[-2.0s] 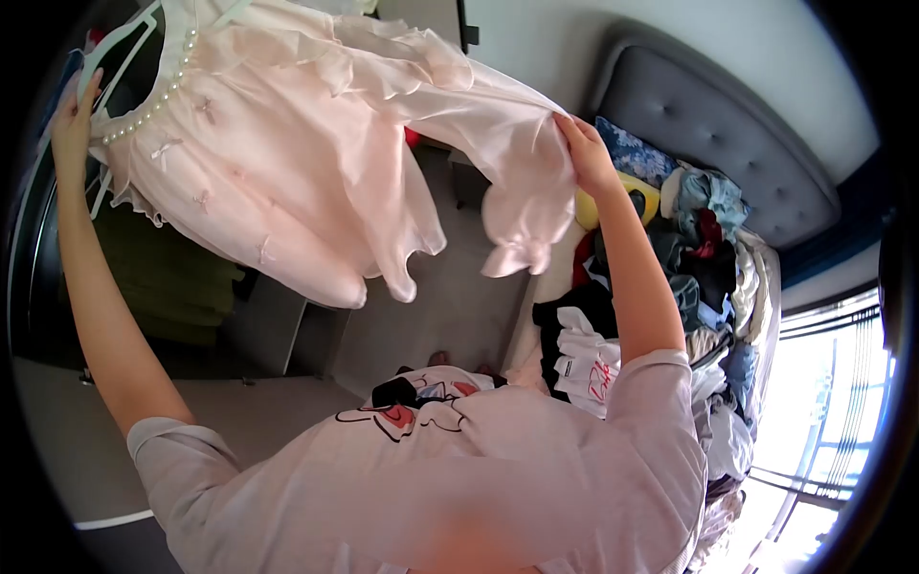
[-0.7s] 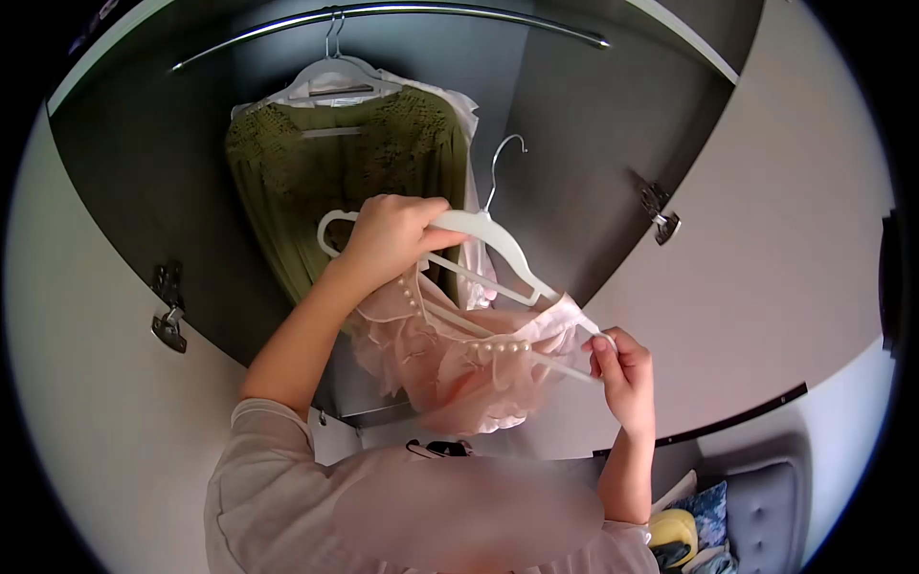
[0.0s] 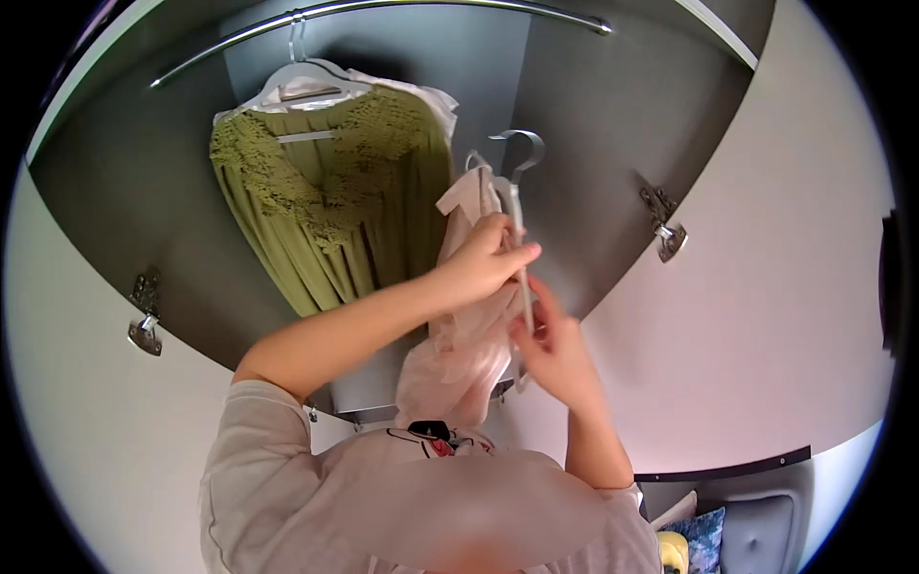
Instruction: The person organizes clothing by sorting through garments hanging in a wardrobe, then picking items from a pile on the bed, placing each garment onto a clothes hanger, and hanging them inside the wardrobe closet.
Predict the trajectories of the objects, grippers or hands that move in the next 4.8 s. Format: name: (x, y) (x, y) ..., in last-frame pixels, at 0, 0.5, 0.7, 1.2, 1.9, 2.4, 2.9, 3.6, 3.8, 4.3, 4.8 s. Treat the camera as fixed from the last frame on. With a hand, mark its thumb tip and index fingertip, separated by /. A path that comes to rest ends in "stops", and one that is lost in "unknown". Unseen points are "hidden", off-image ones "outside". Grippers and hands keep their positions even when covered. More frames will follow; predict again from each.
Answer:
pink blouse with pearl collar: (459, 323) (556, 272) (545, 249) (425, 222) (350, 240) (345, 216) (363, 238) stops
white hanger: (514, 230) (598, 159) (565, 95) (359, 65) (342, 68) (337, 74) hidden hidden hidden hidden hidden
olive green lace top on a hanger: (330, 194) (333, 202) (312, 199) (284, 299) (284, 299) (284, 299) hidden hidden hidden hidden hidden
pale pink top on a hanger: (438, 112) (454, 235) (427, 250) (362, 292) (286, 186) hidden hidden hidden hidden hidden hidden
left hand: (529, 254)/(522, 239) (430, 179)/(426, 171) (403, 227)/(398, 226) (362, 245)/(360, 227) (346, 7)/outside (336, 20)/outside (466, 562)/(494, 562) outside outside outside unknown
right hand: (518, 322)/(530, 281) (640, 248)/(628, 221) (589, 157)/(573, 137) (380, 97)/(382, 96) (355, 185)/(382, 148) (487, 455)/(496, 452) (477, 567)/(478, 565) outside outside outside unknown

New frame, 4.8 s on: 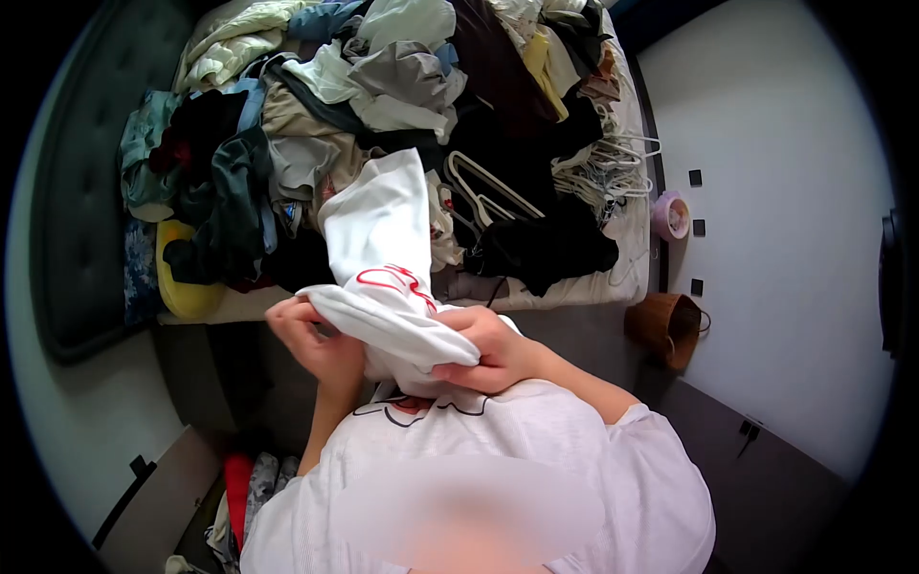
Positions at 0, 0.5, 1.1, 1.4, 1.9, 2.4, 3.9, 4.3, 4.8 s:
white T-shirt with red lettering: (385, 273) (423, 247) (445, 241) (417, 243) (394, 246) (369, 236) (437, 278) (461, 336) (335, 510)
cream hanger: (485, 194) (488, 192) (510, 201) (568, 167) (587, 187) (524, 172) (482, 283) (442, 263) outside
left hand: (350, 299)/(324, 296) (359, 334)/(352, 317) (348, 348)/(339, 328) (315, 302)/(303, 300) (325, 250)/(334, 245) (321, 184)/(330, 174) (356, 312)/(355, 267) (415, 371)/(375, 365) outside
right hand: (440, 369)/(431, 360) (490, 227)/(487, 222) (516, 236)/(521, 229) (562, 195)/(570, 198) (568, 180)/(580, 185) (571, 176)/(565, 198) (575, 289)/(577, 286) (537, 248)/(543, 232) (385, 444)/(360, 426)

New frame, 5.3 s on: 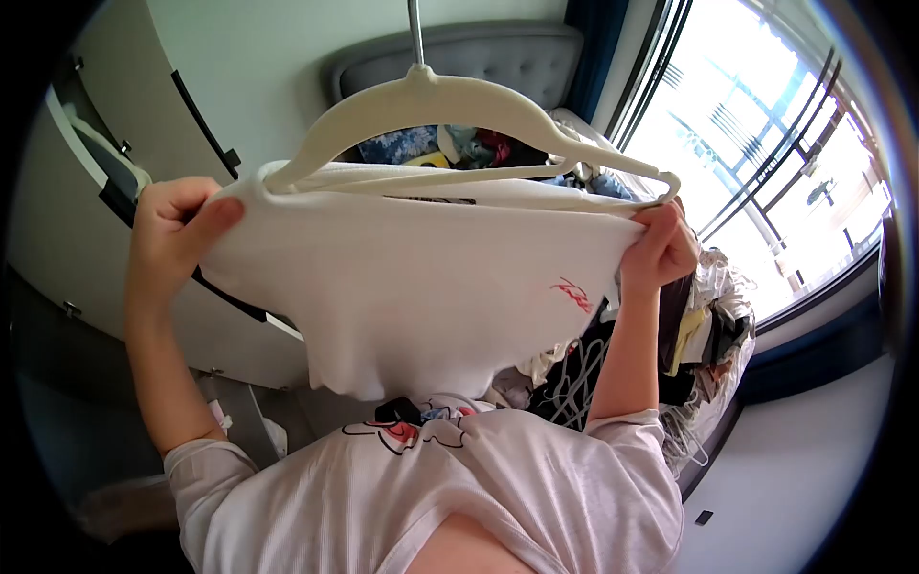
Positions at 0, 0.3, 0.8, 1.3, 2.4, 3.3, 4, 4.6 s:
white T-shirt with red lettering: (424, 287) (388, 282) (357, 263) (349, 253) (303, 221) (199, 326) (180, 340) (135, 370)
cream hanger: (438, 122) (325, 86) (246, 116) (294, 98) (250, 55) (50, 239) (36, 302) hidden
left hand: (238, 198)/(218, 230) (156, 196)/(159, 223) (133, 190)/(141, 187) (151, 164)/(152, 174) (126, 262)/(130, 237) unknown
right hand: (664, 201)/(653, 204) (604, 152)/(615, 138) (562, 152)/(565, 123) (431, 130)/(437, 89) (420, 38)/(423, 46) (142, 149)/(161, 141) (82, 239)/(62, 240) (59, 293)/(46, 282)

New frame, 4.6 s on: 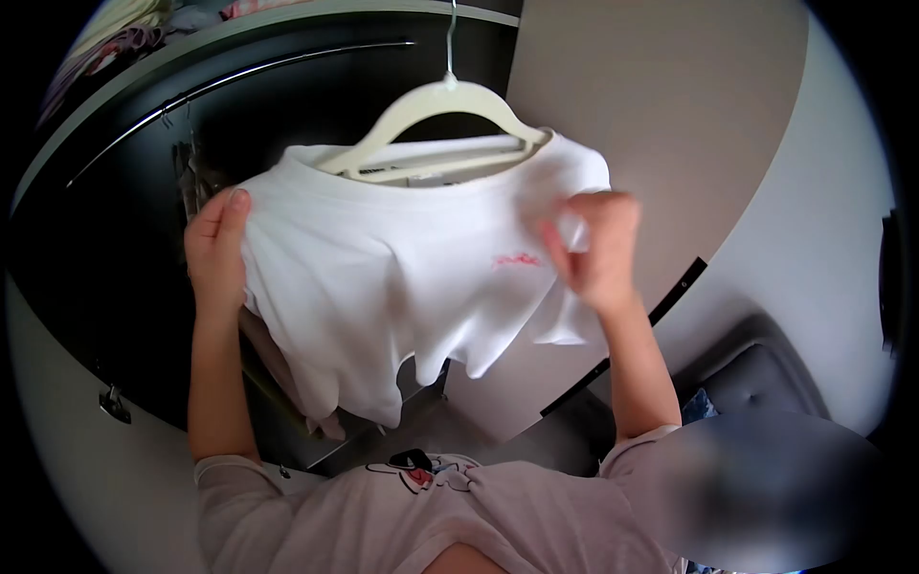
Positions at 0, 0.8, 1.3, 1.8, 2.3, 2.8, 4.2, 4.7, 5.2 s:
white T-shirt with red lettering: (424, 265) (409, 259) (312, 234) (296, 237) stops
cream hanger: (445, 118) (297, 93) (241, 128) hidden hidden hidden hidden hidden hidden
dark teal ribbed button-up shirt: hidden hidden hidden (669, 511) (669, 511) (669, 511) outside outside outside
left hand: (238, 193)/(257, 192) (288, 287)/(284, 254) (322, 291)/(274, 258) (361, 351)/(363, 348) (511, 475)/(495, 485) (579, 517)/(572, 517) (706, 573)/outside outside outside
right hand: (553, 217)/(569, 193) (396, 96)/(419, 106) (271, 193)/(287, 186) (485, 480)/(490, 479) outside (640, 562)/(634, 560) outside outside unknown

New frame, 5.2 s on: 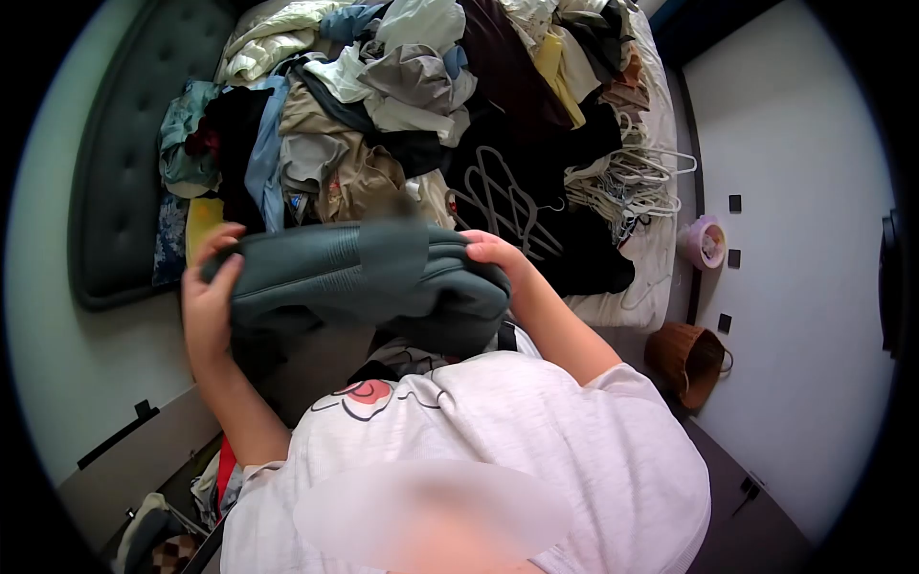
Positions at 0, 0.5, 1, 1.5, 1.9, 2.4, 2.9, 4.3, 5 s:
dark teal ribbed button-up shirt: (366, 280) (399, 284) (384, 272) (399, 265) (398, 281) (290, 326) (261, 366) (188, 476) (164, 449)
grey hanger: (510, 198) (509, 207) (509, 203) (407, 256) (395, 232) (198, 259) (173, 427) (127, 556) hidden
left hand: (234, 262)/(237, 236) (301, 290)/(302, 282) (307, 248)/(306, 246) (345, 245)/(339, 249) (340, 279)/(312, 268) (162, 403)/(150, 411) (184, 512)/(172, 523) unknown
right hand: (463, 253)/(432, 255) (532, 234)/(534, 230) (524, 213)/(524, 212) (448, 259)/(444, 247) (425, 211)/(417, 186) (379, 287)/(374, 264) (257, 383)/(230, 360) unknown

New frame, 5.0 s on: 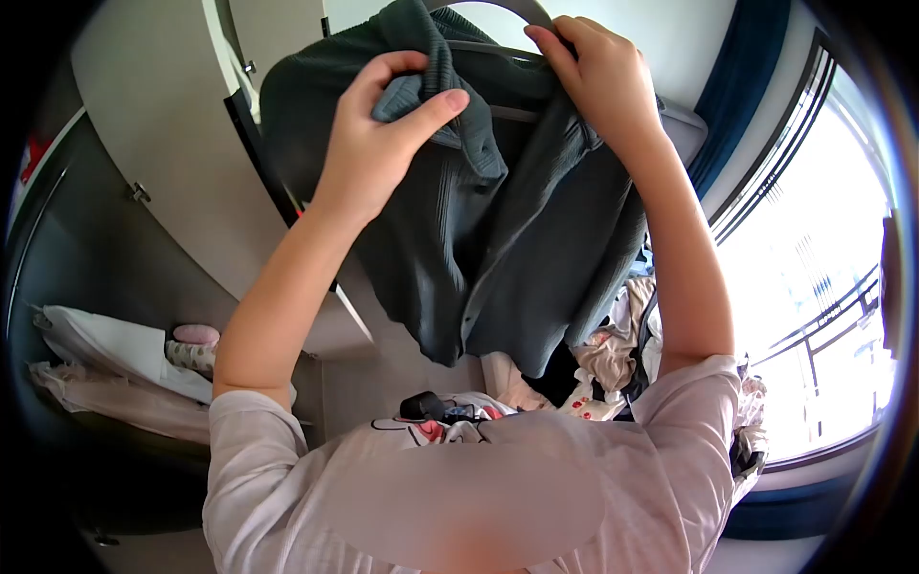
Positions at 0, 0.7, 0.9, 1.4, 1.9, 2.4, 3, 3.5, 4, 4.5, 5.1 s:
dark teal ribbed button-up shirt: (467, 194) (506, 177) (514, 186) (550, 213) (583, 220) (610, 240) (574, 274) (563, 253) (555, 253) (544, 256) (525, 253)
grey hanger: (488, 26) (568, 38) (564, 35) (558, 76) (604, 94) (609, 107) (596, 147) (572, 121) (570, 128) (554, 129) (531, 142)
left hand: (443, 86)/(421, 64) (320, 87)/(323, 91) (319, 77)/(307, 55) (456, 238)/(477, 212) (490, 204)/(511, 187) (505, 203)/(554, 191) (556, 189)/(543, 177) (545, 161)/(536, 154) (553, 169)/(538, 161) (544, 161)/(536, 171) (509, 160)/(512, 182)
right hand: (540, 33)/(559, 43) (641, 54)/(648, 56) (641, 40)/(652, 58) (616, 70)/(632, 82) (674, 97)/(682, 113) (661, 116)/(664, 121) (659, 145)/(672, 135) (619, 231)/(628, 216) (565, 249)/(581, 249) (551, 240)/(571, 245) (544, 244)/(563, 252)

